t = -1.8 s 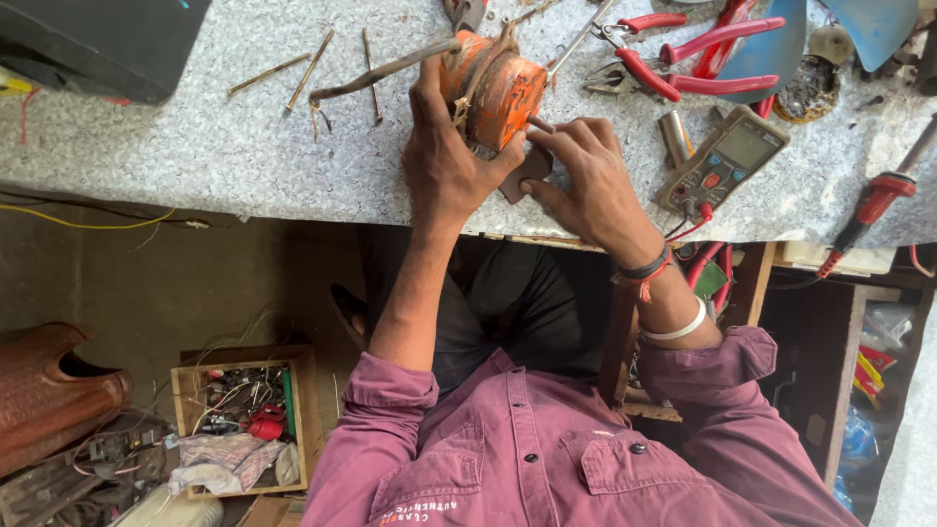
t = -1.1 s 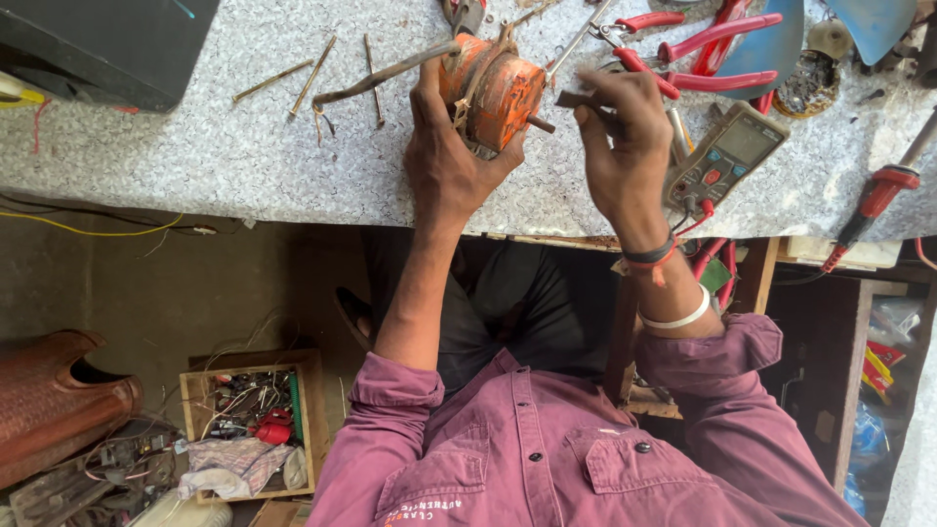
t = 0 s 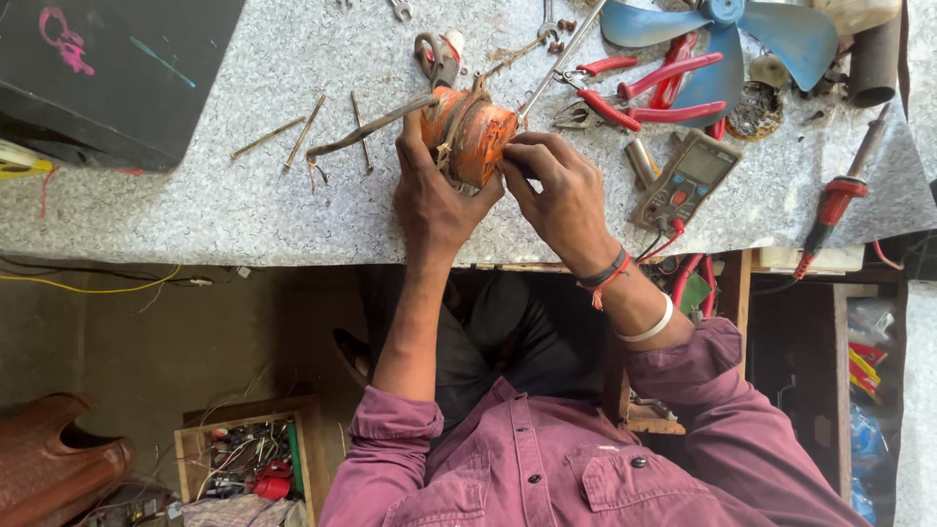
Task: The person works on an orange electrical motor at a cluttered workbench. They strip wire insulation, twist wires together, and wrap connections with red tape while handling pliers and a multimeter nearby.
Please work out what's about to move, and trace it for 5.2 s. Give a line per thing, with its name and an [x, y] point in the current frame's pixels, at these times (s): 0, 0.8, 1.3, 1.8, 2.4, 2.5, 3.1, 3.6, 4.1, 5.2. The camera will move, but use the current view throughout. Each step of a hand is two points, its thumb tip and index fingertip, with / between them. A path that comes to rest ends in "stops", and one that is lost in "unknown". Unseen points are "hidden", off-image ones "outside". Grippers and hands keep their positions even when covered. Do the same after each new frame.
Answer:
orange electric motor with grey cable: [471, 136] [472, 136] [474, 133] [475, 136] [474, 135] [475, 136] [478, 137] [479, 141] [488, 144] [474, 138]
small dark piece of sandpaper: [524, 167] [537, 172] [531, 169] [541, 167] [545, 161] [538, 153] [539, 156] [551, 164] [551, 173] [535, 186]
orange motor end cover: [441, 116] [441, 115] [443, 111] [442, 114] [442, 114] [442, 114] [445, 114] [449, 115] [461, 118] [442, 115]
left hand: [501, 170]/[415, 105] [505, 169]/[415, 104] [502, 169]/[420, 103] [504, 170]/[416, 105] [503, 175]/[418, 106] [501, 166]/[413, 102] [506, 164]/[415, 104] [506, 175]/[425, 110] [511, 178]/[434, 115] [506, 166]/[418, 109]
right hand: [504, 166]/[510, 148] [513, 166]/[511, 154] [516, 165]/[516, 153] [519, 161]/[523, 152] [519, 149]/[529, 148] [513, 148]/[524, 145] [516, 154]/[527, 152] [520, 158]/[525, 156] [525, 174]/[534, 165] [528, 157]/[524, 149]

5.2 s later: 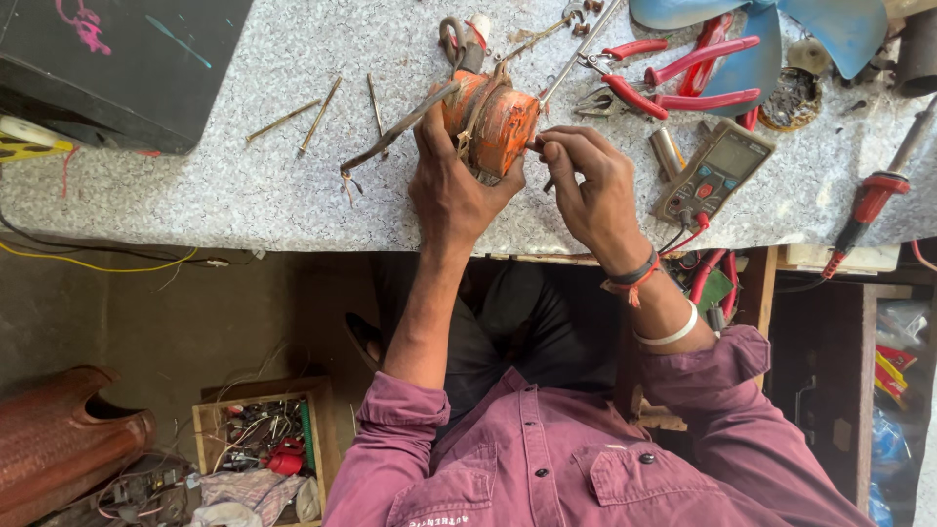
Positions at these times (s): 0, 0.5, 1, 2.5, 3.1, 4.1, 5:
small dark piece of sandpaper: [553, 176] [556, 155] [554, 168] [570, 168] [596, 157] [552, 157] [544, 203]
right hand: [547, 145]/[543, 137] [534, 149]/[529, 136] [525, 160]/[534, 137] [542, 160]/[551, 153] [571, 151]/[571, 141] [531, 156]/[543, 149] [567, 114]/[571, 98]

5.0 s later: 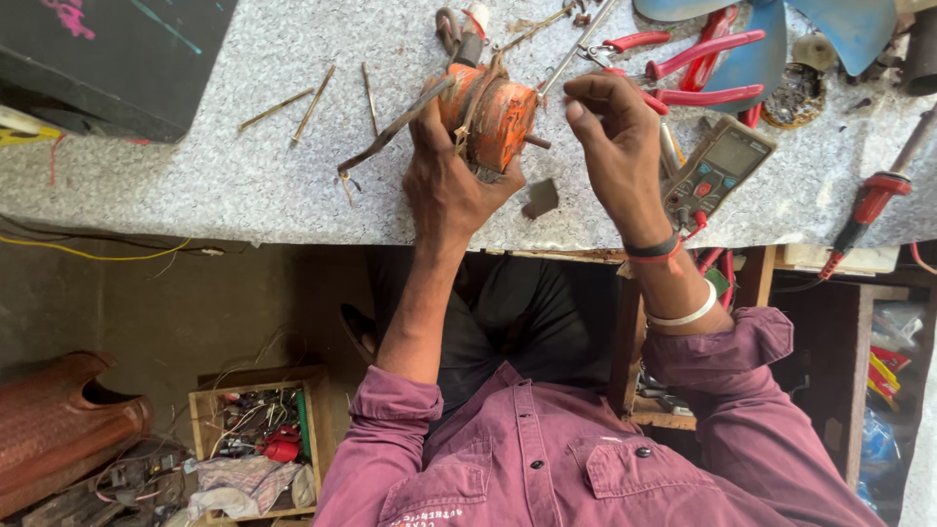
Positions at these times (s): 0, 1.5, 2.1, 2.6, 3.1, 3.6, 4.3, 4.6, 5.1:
orange electric motor with grey cable: [490, 117] [480, 117] [475, 117] [476, 119] [461, 116] [462, 115] [463, 115] [466, 116] [474, 117]
small dark piece of sandpaper: [540, 198] [532, 138] [521, 152] [523, 148] [522, 151] [519, 155] [523, 149] [547, 159] [537, 151]
orange motor end cover: [460, 92] [450, 95] [445, 95] [446, 94] [432, 92] [432, 90] [434, 90] [437, 92] [443, 93]
left hand: [513, 155]/[430, 91] [508, 154]/[426, 87] [504, 154]/[423, 85] [508, 155]/[422, 88] [494, 147]/[408, 86] [497, 146]/[407, 86] [501, 151]/[410, 83] [499, 151]/[416, 85] [501, 152]/[422, 84]
right hand: [565, 107]/[570, 90] [552, 158]/[536, 119] [539, 172]/[519, 158] [516, 132]/[516, 141] [501, 151]/[505, 139] [507, 154]/[505, 145] [503, 149]/[507, 141] [518, 153]/[524, 146] [513, 148]/[519, 138]

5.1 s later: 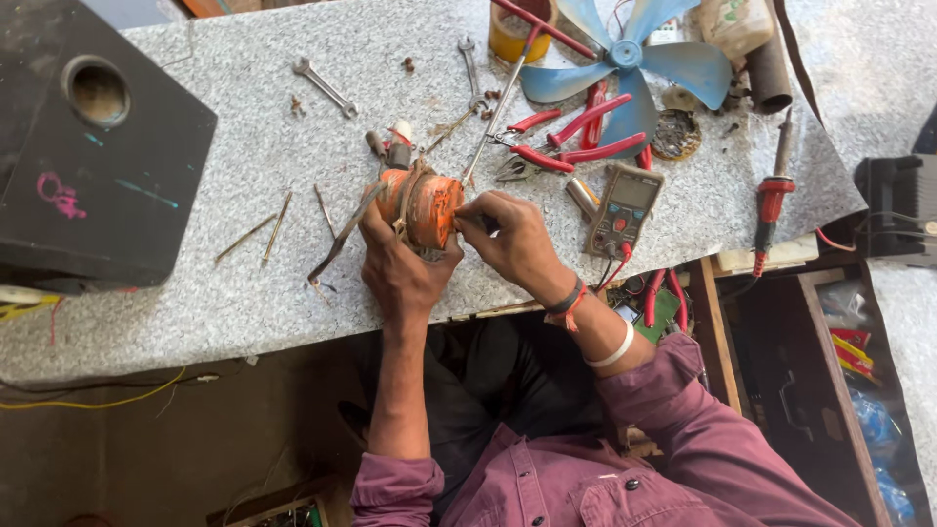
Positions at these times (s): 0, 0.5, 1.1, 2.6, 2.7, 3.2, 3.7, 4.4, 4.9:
orange electric motor with grey cable: [422, 206] [424, 206] [424, 206] [431, 204] [431, 203] [434, 200] [438, 206] [442, 209] [452, 210]
small dark piece of sandpaper: [480, 222] [485, 222] [484, 223] [492, 226] [525, 225] [547, 205] stops
left hand: [453, 230]/[371, 191] [457, 228]/[375, 191] [457, 230]/[371, 191] [464, 227]/[373, 190] [463, 229]/[374, 189] [418, 218]/[376, 191] [419, 215]/[376, 189] [423, 213]/[383, 194] [425, 213]/[391, 195]
right hand: [461, 225]/[464, 215] [471, 226]/[469, 218] [466, 227]/[467, 216] [477, 224]/[472, 212] [503, 220]/[502, 208] [455, 264]/[480, 154] [451, 253]/[457, 172] [460, 251]/[465, 178] [471, 256]/[474, 186]

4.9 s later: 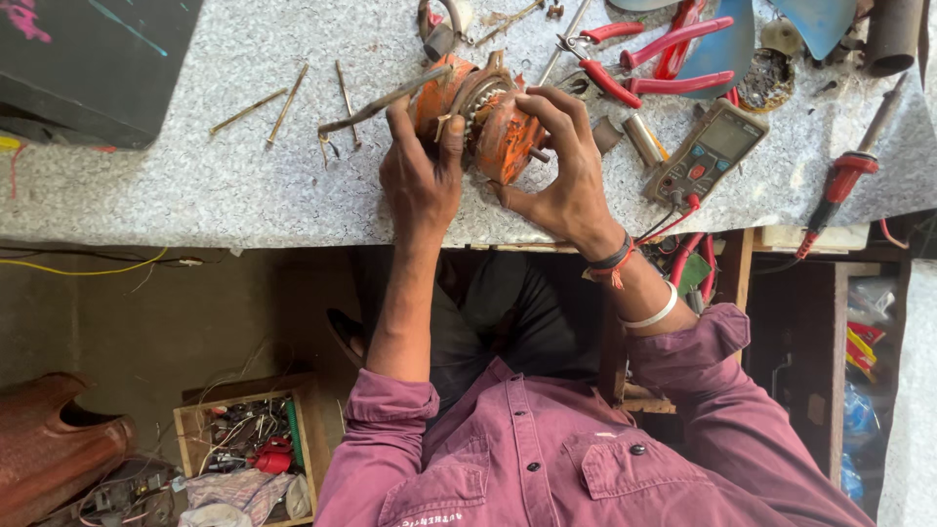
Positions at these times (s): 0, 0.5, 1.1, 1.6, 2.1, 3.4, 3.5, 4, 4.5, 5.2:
orange electric motor with grey cable: [486, 123] [504, 125] [504, 126] [502, 128] [499, 129] [547, 115] [548, 114] [538, 115] [516, 117] [500, 131]
orange motor end cover: [439, 95] [460, 74] [457, 81] [456, 80] [453, 81] [486, 112] [476, 108] [472, 76] [452, 78] [437, 99]
left hand: [456, 121]/[418, 92] [484, 178]/[459, 94] [486, 114]/[476, 76] [490, 115]/[479, 76] [494, 113]/[478, 77] [510, 170]/[466, 51] [484, 160]/[469, 65] [461, 91]/[460, 54] [421, 86]/[424, 72] [468, 147]/[448, 99]
right hand: [497, 180]/[520, 99] [477, 187]/[516, 78] [478, 173]/[515, 87] [479, 173]/[520, 90] [481, 172]/[523, 91] [588, 119]/[579, 68] [586, 122]/[578, 70] [594, 109]/[565, 68] [556, 132]/[540, 87] [507, 153]/[522, 90]

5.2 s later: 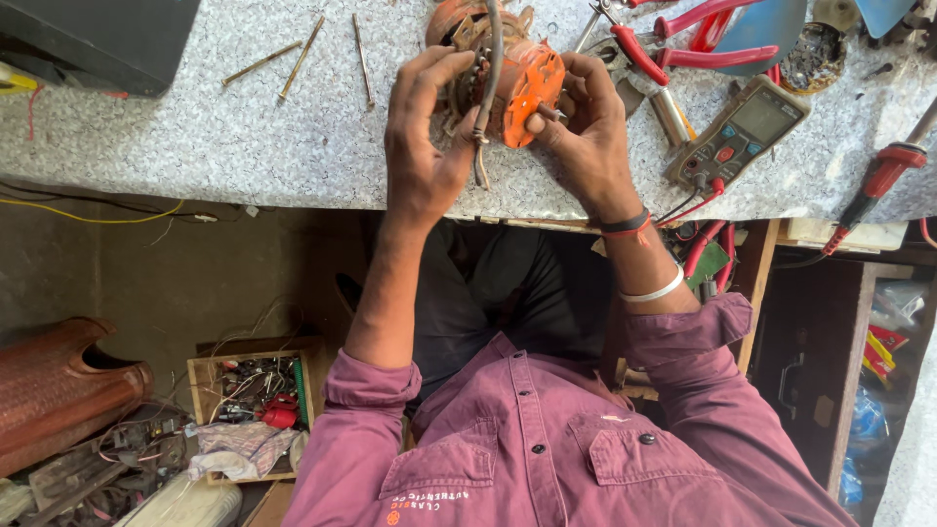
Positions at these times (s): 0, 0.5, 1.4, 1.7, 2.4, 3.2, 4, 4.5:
orange electric motor with grey cable: [512, 91] [445, 108] stops
left hand: [485, 114]/[467, 62] [373, 36]/[384, 20] [560, 56]/[544, 52] [578, 100]/[579, 78] [585, 97]/[572, 85] [583, 120]/[573, 108] [562, 116]/[554, 106] [559, 122]/[547, 116]
right hand: [525, 124]/[547, 57] [509, 139]/[533, 65] [559, 132]/[594, 99] [599, 98]/[608, 75] [590, 98]/[597, 98] [588, 106]/[601, 109] [566, 114]/[579, 108] [562, 118]/[572, 112]

